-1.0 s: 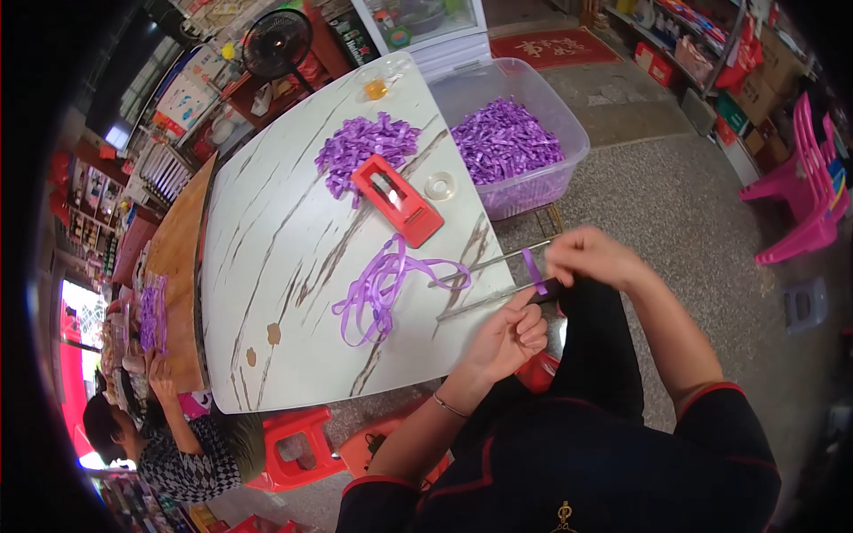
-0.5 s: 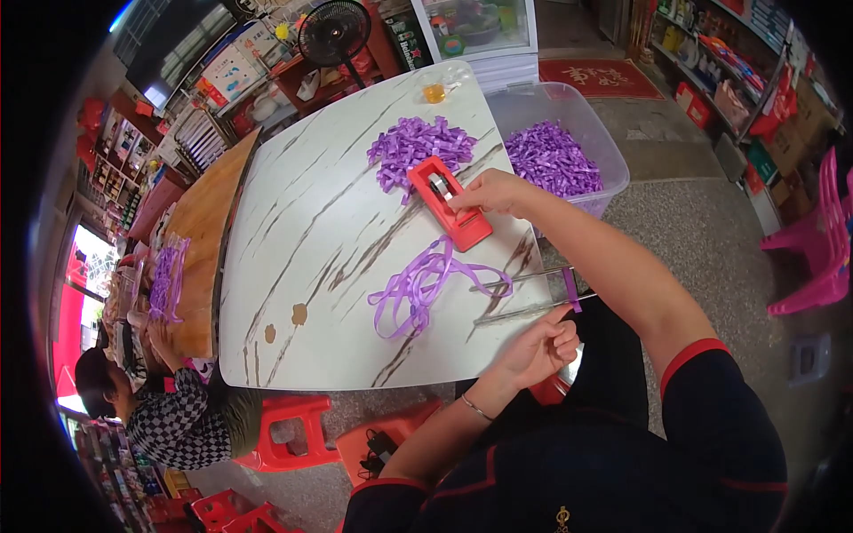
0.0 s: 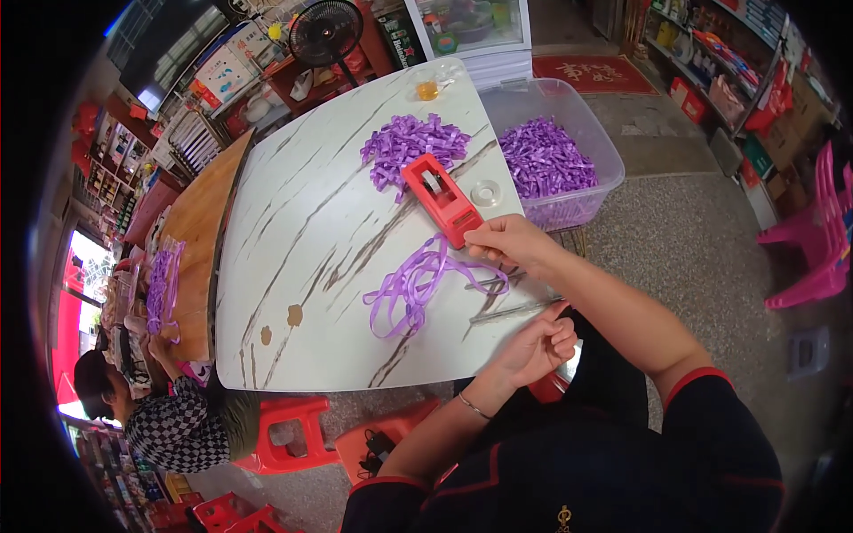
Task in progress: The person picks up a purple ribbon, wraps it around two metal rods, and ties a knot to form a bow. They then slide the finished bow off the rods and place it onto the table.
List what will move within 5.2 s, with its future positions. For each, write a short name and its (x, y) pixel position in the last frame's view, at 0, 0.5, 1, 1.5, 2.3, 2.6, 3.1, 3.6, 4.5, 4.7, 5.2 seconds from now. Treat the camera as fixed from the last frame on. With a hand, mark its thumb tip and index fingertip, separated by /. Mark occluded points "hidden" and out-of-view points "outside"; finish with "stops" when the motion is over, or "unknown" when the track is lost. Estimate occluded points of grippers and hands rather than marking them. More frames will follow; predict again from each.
piece of clear tape: (461, 235) (485, 235) hidden hidden hidden hidden hidden hidden hidden hidden hidden
right hand: (467, 238)/(471, 250) (486, 236)/(496, 239) (563, 273)/(577, 276) (558, 286)/(566, 282) (555, 288)/(562, 282) (566, 285)/(569, 277) (567, 284)/(577, 269) (585, 284)/(586, 290) (562, 282)/(558, 286) (569, 276)/(565, 284) (574, 271)/(568, 283)

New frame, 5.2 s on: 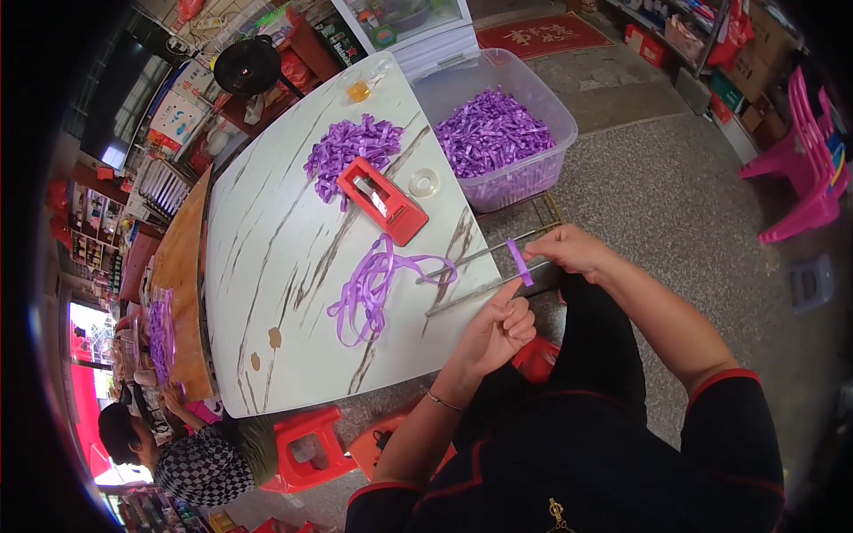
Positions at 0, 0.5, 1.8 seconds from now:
right hand: (526, 245)/(525, 258) (517, 258)/(509, 270) (525, 256)/(533, 262)

